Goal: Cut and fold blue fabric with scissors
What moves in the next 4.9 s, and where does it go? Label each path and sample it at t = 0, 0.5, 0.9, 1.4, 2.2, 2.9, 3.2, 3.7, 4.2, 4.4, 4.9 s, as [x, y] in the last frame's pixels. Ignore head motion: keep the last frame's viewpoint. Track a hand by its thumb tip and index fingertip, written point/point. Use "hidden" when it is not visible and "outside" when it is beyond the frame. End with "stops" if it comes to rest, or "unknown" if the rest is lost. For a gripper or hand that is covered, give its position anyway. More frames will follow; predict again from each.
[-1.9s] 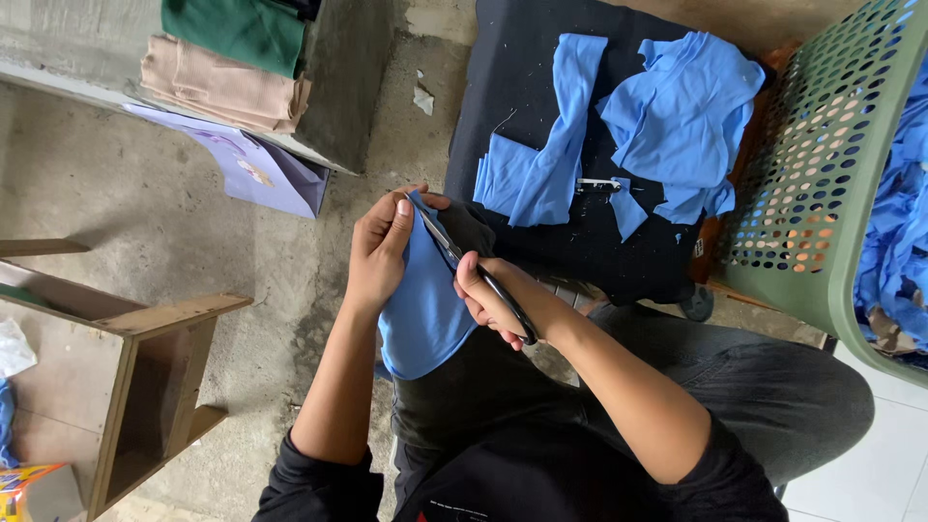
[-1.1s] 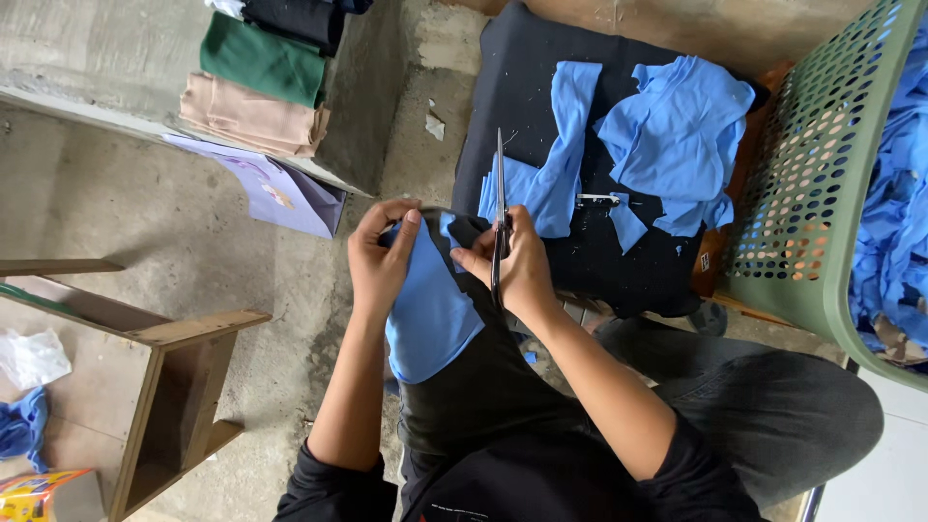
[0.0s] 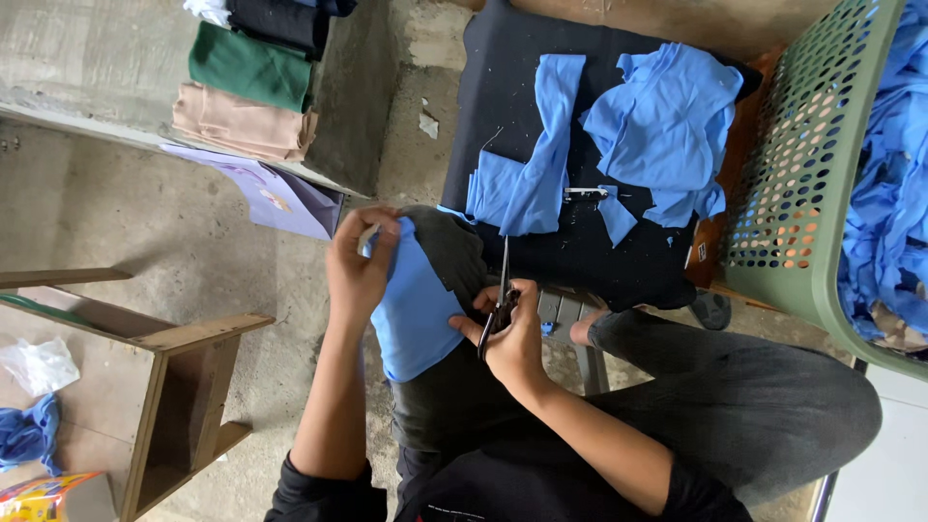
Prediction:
black-handled scissors: [500, 300] [500, 294] [516, 349] [505, 361] [513, 373] [498, 360] [494, 356] stops
light blue fabric piece: [412, 304] [412, 286] [403, 272] [403, 272] [396, 273] stops
left hand: [391, 223]/[396, 228] [383, 184]/[374, 177] [472, 365]/[469, 338] [428, 318]/[452, 331] [442, 310]/[447, 325] [447, 318]/[450, 330] [448, 317]/[450, 329] [447, 317]/[448, 331] [447, 317]/[448, 331] [446, 318]/[447, 332] [444, 307]/[450, 326]
right hand: [450, 319]/[495, 298] [455, 311]/[493, 290] [494, 378]/[487, 341] [511, 398]/[491, 361] [513, 388]/[495, 385] [497, 371]/[474, 362] [490, 367]/[471, 370] [492, 362]/[476, 376] [490, 365]/[469, 362] stops

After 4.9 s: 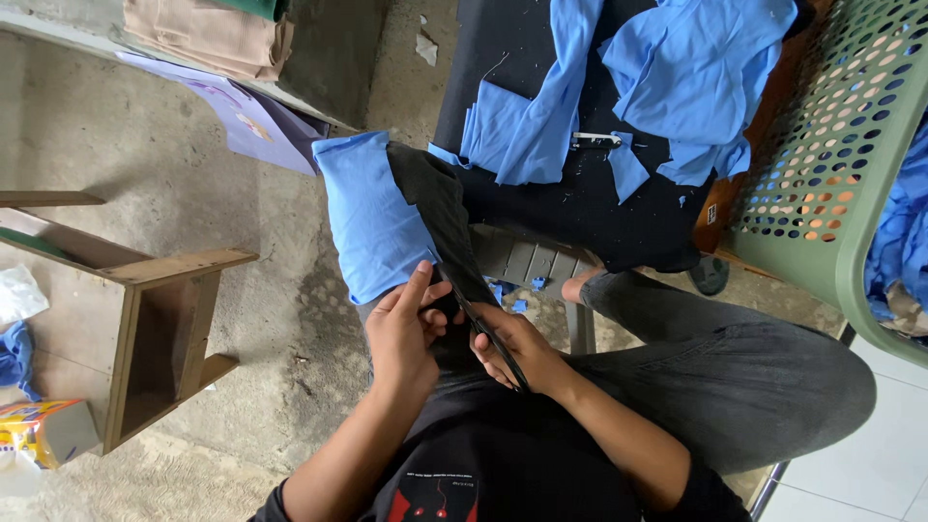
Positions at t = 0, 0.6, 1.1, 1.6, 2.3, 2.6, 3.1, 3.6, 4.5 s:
right hand: [474, 337]/[450, 317] [471, 328]/[456, 345] [471, 329]/[450, 324] [470, 334]/[447, 320] [472, 329]/[460, 353] [468, 325]/[450, 335] [471, 334]/[449, 326] [480, 327]/[459, 359] [469, 315]/[463, 351]

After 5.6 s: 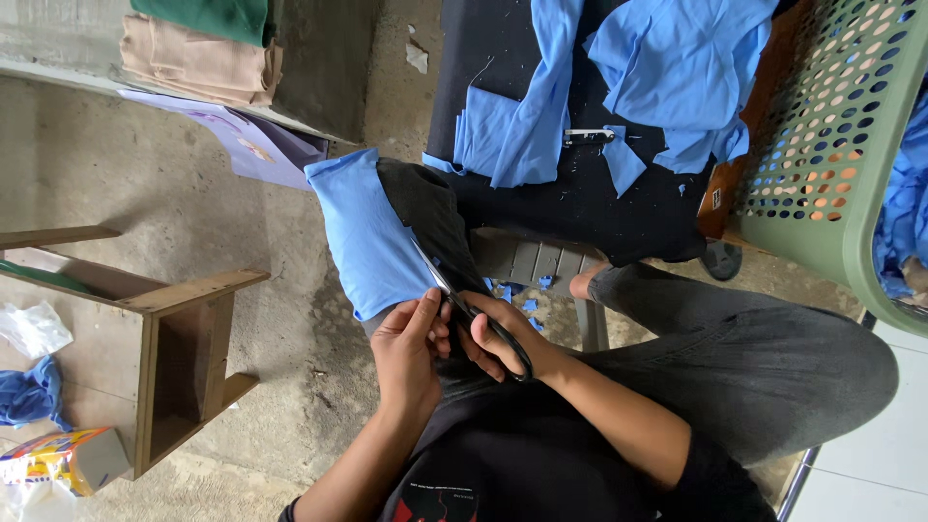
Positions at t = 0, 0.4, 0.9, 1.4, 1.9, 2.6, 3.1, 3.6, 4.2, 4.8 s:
black-handled scissors: [461, 303] [459, 302] [459, 303] [460, 301] [458, 299] [460, 297] [457, 300] [453, 295] [456, 297] [537, 245]
left hand: [433, 291]/[436, 303] [435, 289]/[438, 304] [434, 289]/[439, 304] [434, 290]/[439, 305] [435, 291]/[439, 305] [434, 292]/[437, 306] [433, 292]/[437, 305] [433, 292]/[435, 305] [433, 293]/[435, 306] [426, 307]/[428, 331]
right hand: [472, 313]/[458, 351] [461, 311]/[459, 352] [456, 315]/[455, 345] [454, 315]/[455, 346] [459, 303]/[455, 344] [451, 304]/[454, 340] [458, 300]/[455, 339] [459, 295]/[454, 342] [451, 296]/[456, 342] [529, 264]/[537, 224]

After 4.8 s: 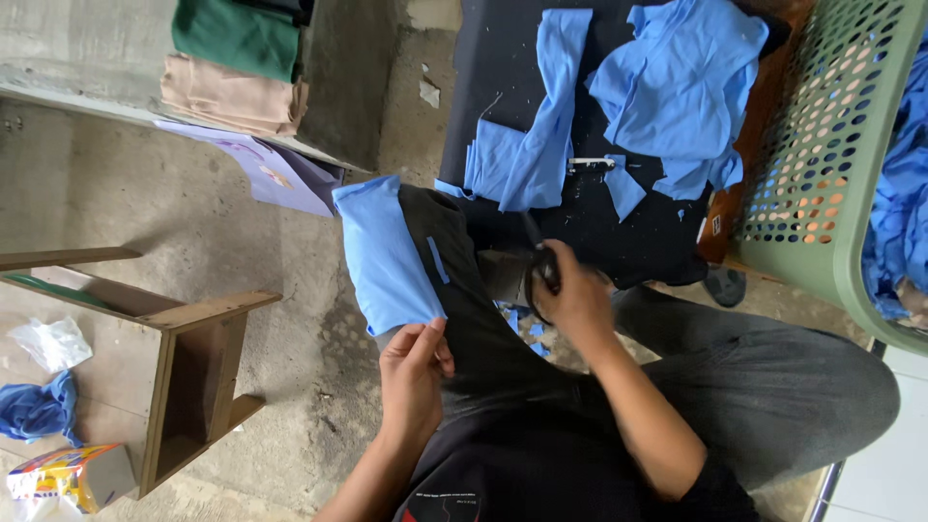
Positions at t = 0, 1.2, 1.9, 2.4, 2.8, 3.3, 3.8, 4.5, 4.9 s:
black-handled scissors: [542, 261] [589, 191] stops
light blue fabric piece: [386, 258] [434, 303] [432, 303] [603, 201] [639, 197] [612, 216] [617, 186] [632, 202] [628, 196]
left hand: [437, 320]/[438, 343] [428, 246]/[423, 245] [460, 269]/[456, 257] [539, 139]/[536, 133] [554, 166]/[547, 158] [593, 204]/[608, 190] [562, 203]/[580, 168] [563, 177]/[581, 150] [539, 144]/[545, 120]
right hand: [535, 282]/[543, 245] [475, 285]/[477, 280] [515, 330]/[468, 267] [693, 206]/[705, 189] [727, 202]/[721, 188] [684, 179]/[681, 152] [708, 198]/[719, 158] [714, 194]/[742, 145] [717, 197]/[727, 149]

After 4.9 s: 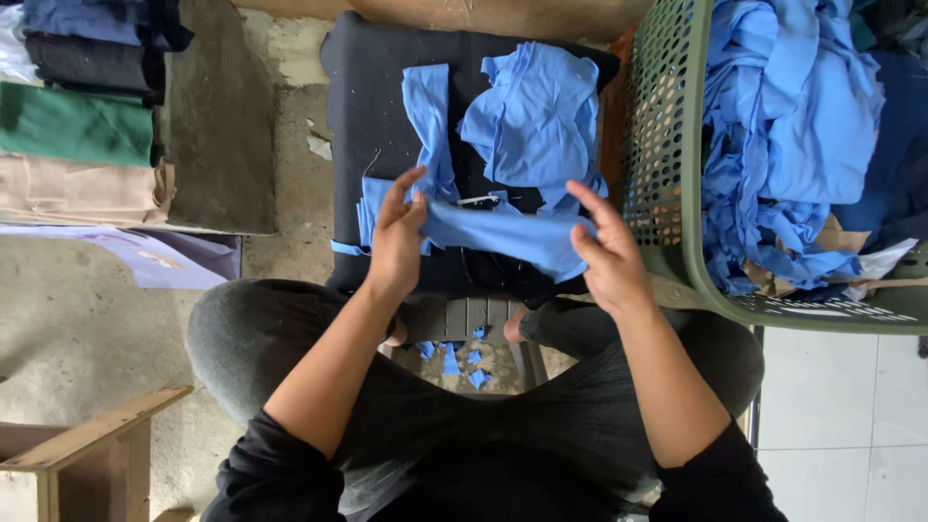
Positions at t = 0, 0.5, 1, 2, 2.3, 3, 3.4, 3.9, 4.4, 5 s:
light blue fabric piece: [508, 235] [552, 228] [540, 216] [538, 244] [508, 244] [507, 236] [514, 235] [520, 230] [519, 231] [512, 211]
left hand: [418, 199]/[419, 175] [452, 204]/[436, 161] [538, 342]/[538, 307] [511, 261]/[514, 256] [480, 211]/[483, 207] [503, 253]/[442, 188] [497, 265]/[444, 189] [492, 258]/[464, 207] [479, 232]/[459, 203] [459, 217]/[451, 204]
right hand: [579, 226]/[579, 182] [594, 218]/[577, 177] [581, 210]/[574, 170] [590, 223]/[574, 190] [522, 273]/[587, 173] [562, 232]/[567, 187] [586, 206]/[577, 185] [585, 213]/[585, 187] [577, 213]/[589, 181] [582, 223]/[608, 176]

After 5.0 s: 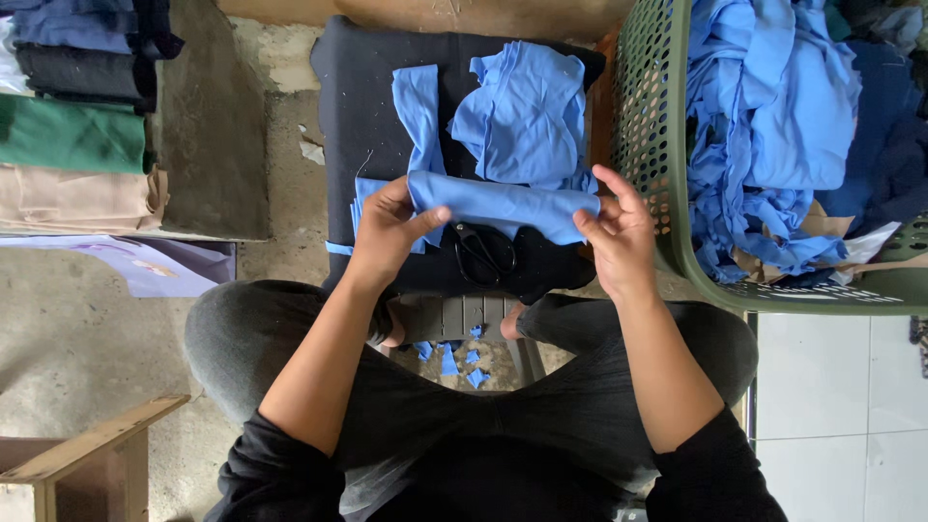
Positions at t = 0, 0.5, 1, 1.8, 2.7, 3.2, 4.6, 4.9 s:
light blue fabric piece: [505, 206] [506, 201] [508, 247] [504, 228] [504, 250] [491, 247] [505, 265] [502, 234]
left hand: [453, 212]/[445, 200] [442, 207]/[447, 200] [419, 192]/[426, 198] [456, 213]/[455, 203] [409, 210]/[492, 227] [463, 232]/[494, 223] [438, 246]/[477, 238] [466, 226]/[469, 220]
right hand: [574, 216]/[598, 170] [577, 208]/[587, 199] [597, 198]/[591, 207] [572, 214]/[575, 200] [582, 212]/[586, 197] [499, 301]/[493, 234] [608, 220]/[544, 205] [548, 231]/[543, 233]

